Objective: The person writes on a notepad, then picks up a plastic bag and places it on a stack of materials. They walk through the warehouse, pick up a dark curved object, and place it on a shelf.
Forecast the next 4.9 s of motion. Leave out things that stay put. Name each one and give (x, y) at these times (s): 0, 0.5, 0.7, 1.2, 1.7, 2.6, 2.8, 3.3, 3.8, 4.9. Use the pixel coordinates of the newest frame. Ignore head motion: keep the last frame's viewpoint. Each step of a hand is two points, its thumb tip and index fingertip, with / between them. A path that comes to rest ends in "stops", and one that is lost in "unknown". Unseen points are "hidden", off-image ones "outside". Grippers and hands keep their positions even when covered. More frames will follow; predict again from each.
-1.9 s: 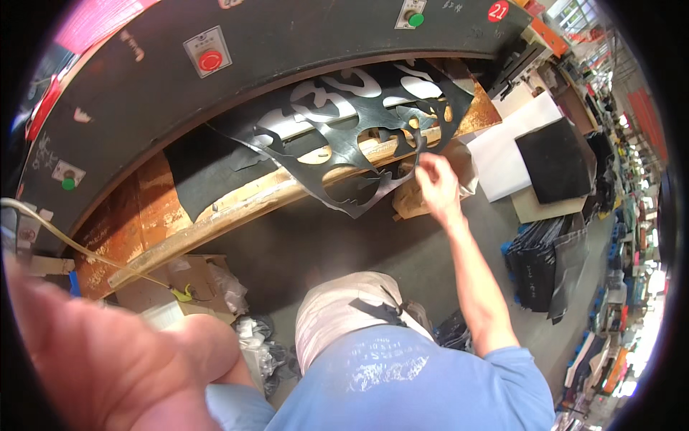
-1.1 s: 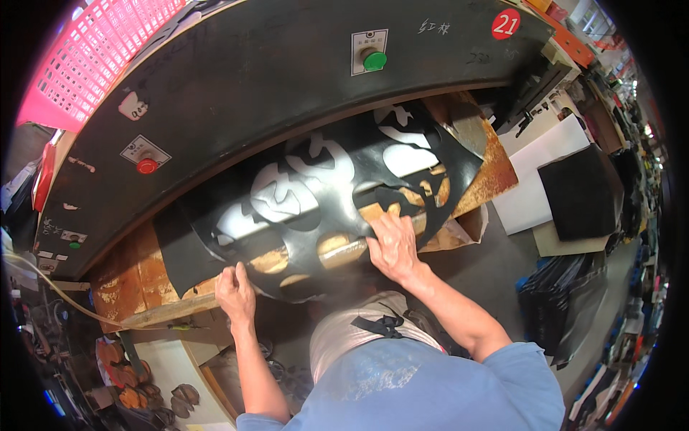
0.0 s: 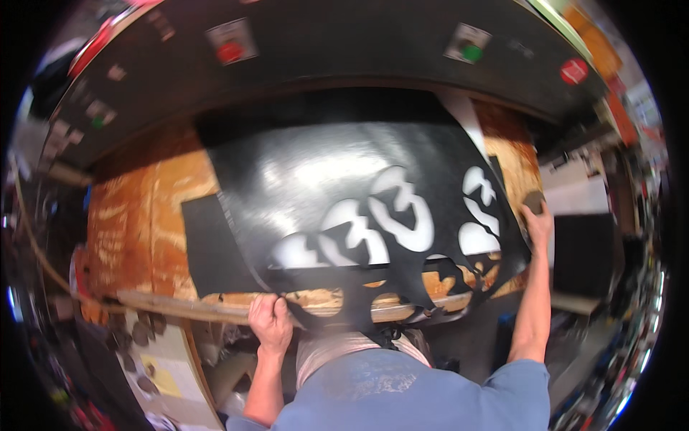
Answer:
black sheet with cut-out holes: (361, 205) (318, 227) (298, 207) (298, 207) hidden hidden hidden hidden hidden hidden
dark curved metal cutting die: (534, 203) (483, 186) (318, 254) (219, 363) (201, 374) (191, 371) (186, 367) stops
dark curved metal cutting die: hidden (142, 334) (142, 334) (142, 334) (142, 334) (142, 334) (142, 334) (141, 332) (172, 365) (179, 367)
left hand: (281, 298)/(280, 302) (281, 288)/(279, 291) (258, 316)/(264, 312) (232, 397)/(236, 393) (197, 406)/(191, 405) (192, 386)/(184, 392) (192, 375)/(177, 383) (190, 378)/(179, 386) (198, 402)/(193, 407) (200, 400)/(194, 406)
right hand: (525, 207)/(543, 201) (476, 225)/(480, 180) (324, 325)/(302, 253) (228, 396)/(200, 369) (204, 384)/(185, 389) (176, 364)/(169, 377) (158, 340)/(138, 334) (150, 335)/(132, 323) (177, 373)/(158, 346) (158, 383)/(142, 374)

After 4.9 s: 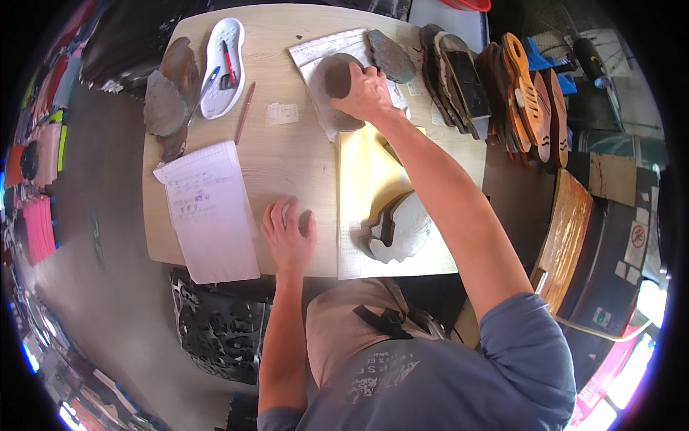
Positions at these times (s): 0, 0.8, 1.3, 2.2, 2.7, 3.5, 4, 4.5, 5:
dark curved metal cutting die: (379, 228) (379, 228) (379, 228) hidden hidden hidden (405, 259) (407, 307) (408, 339)
dark curved metal cutting die: (403, 226) (403, 226) (403, 226) hidden hidden hidden (397, 238) (399, 295) (399, 332)
brownish curved metal cutting die: (340, 88) (417, 212) (419, 210) (405, 212) (410, 208) (399, 223) (393, 225) (393, 278) (393, 304)
left hand: (309, 217)/(296, 201) (310, 211)/(298, 197) (309, 208)/(294, 194) (403, 223)/(379, 200) (404, 218)/(390, 197) (362, 240)/(375, 241) (355, 254)/(368, 247) (346, 277)/(365, 260) (339, 302)/(365, 280)
right hand: (335, 103)/(355, 66) (401, 227)/(449, 206) (432, 219)/(448, 209) (408, 234)/(410, 220) (408, 229)/(410, 214) (409, 181)/(406, 177) (414, 238)/(423, 214) (409, 319)/(417, 297) (412, 363)/(420, 365)

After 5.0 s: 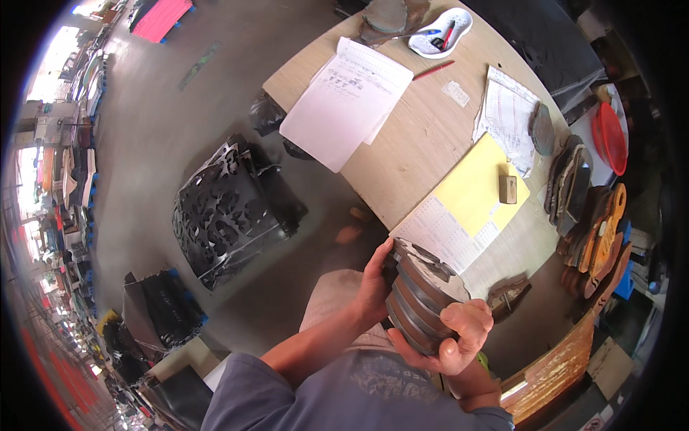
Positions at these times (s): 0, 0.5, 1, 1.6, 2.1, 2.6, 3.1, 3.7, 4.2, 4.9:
dark curved metal cutting die: (412, 321) (308, 317) hidden hidden hidden hidden hidden (100, 54) (98, 49) (97, 44)
dark curved metal cutting die: (420, 302) (315, 293) hidden hidden hidden hidden hidden (100, 53) (99, 48) (97, 44)
brownish curved metal cutting die: (431, 278) (324, 265) (181, 212) (142, 131) (142, 91) (112, 82) (102, 70) (100, 52) (97, 51) (97, 43)
left hand: (391, 238)/(421, 245) (290, 220)/(327, 218) (170, 205)/(192, 192) (144, 149)/(158, 134) (142, 102)/(155, 92) (113, 88)/(119, 79) (103, 73)/(108, 66) (98, 57)/(102, 52) (96, 57)/(99, 52) (96, 48)/(98, 44)
right hand: (404, 341)/(440, 328) (273, 331)/(226, 334) (146, 264)/(136, 239) (108, 153)/(98, 130) (115, 110)/(108, 95) (98, 89)/(95, 81) (94, 70)/(91, 68) (94, 54)/(92, 52) (91, 50)/(90, 49) (93, 44)/(92, 42)

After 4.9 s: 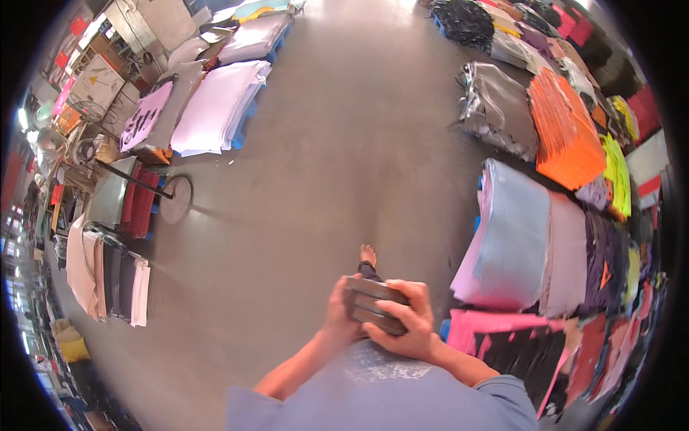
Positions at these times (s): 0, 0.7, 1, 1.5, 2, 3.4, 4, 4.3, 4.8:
dark curved metal cutting die: (375, 318) (366, 29) outside outside outside outside outside outside outside
dark curved metal cutting die: (375, 303) (366, 27) outside outside outside outside outside outside outside
brownish curved metal cutting die: (377, 289) (366, 25) outside outside outside outside outside outside outside
left hand: (343, 273)/(369, 272) (345, 36)/(357, 40) (353, 4)/(365, 7) outside outside outside outside outside outside
right hand: (371, 320)/(380, 302) (363, 25)/(366, 13) outside outside outside outside outside outside outside

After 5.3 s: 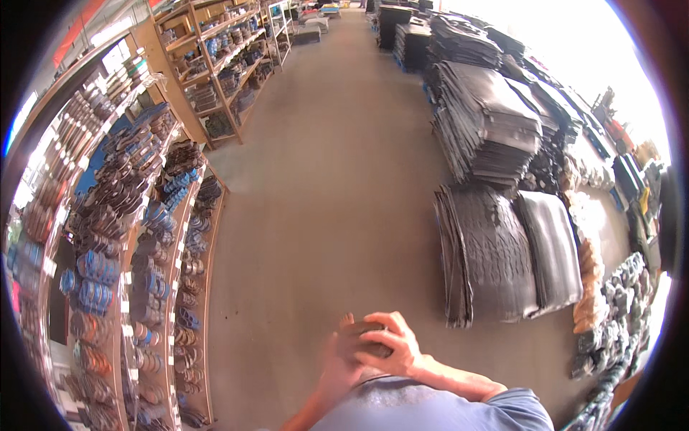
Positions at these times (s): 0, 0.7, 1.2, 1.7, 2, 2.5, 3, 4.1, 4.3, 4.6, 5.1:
dark curved metal cutting die: hidden hidden (292, 71) (280, 58) (269, 55) (244, 43) hidden hidden hidden hidden hidden
dark curved metal cutting die: hidden hidden (292, 69) (278, 57) (267, 55) (240, 44) hidden hidden hidden hidden hidden
brownish curved metal cutting die: (364, 330) (308, 108) (291, 68) (277, 57) (265, 55) (237, 44) (226, 46) (224, 52) stops
left hand: (336, 334)/(363, 329) (295, 116)/(309, 116) (285, 78)/(296, 76) (273, 68)/(281, 66) (263, 64)/(269, 63) (237, 52)/(241, 52) (227, 47)/(227, 49) (224, 48)/(225, 51) (225, 48)/(226, 50) (223, 51)/(220, 55) (223, 48)/(218, 52)
right hand: (361, 356)/(364, 336) (305, 109)/(305, 99) (289, 67)/(287, 58) (277, 52)/(274, 47) (266, 50)/(263, 47) (240, 38)/(237, 38) (217, 44)/(214, 48) (211, 52)/(208, 56) (211, 53)/(209, 57) (217, 51)/(214, 56) (220, 51)/(217, 56)

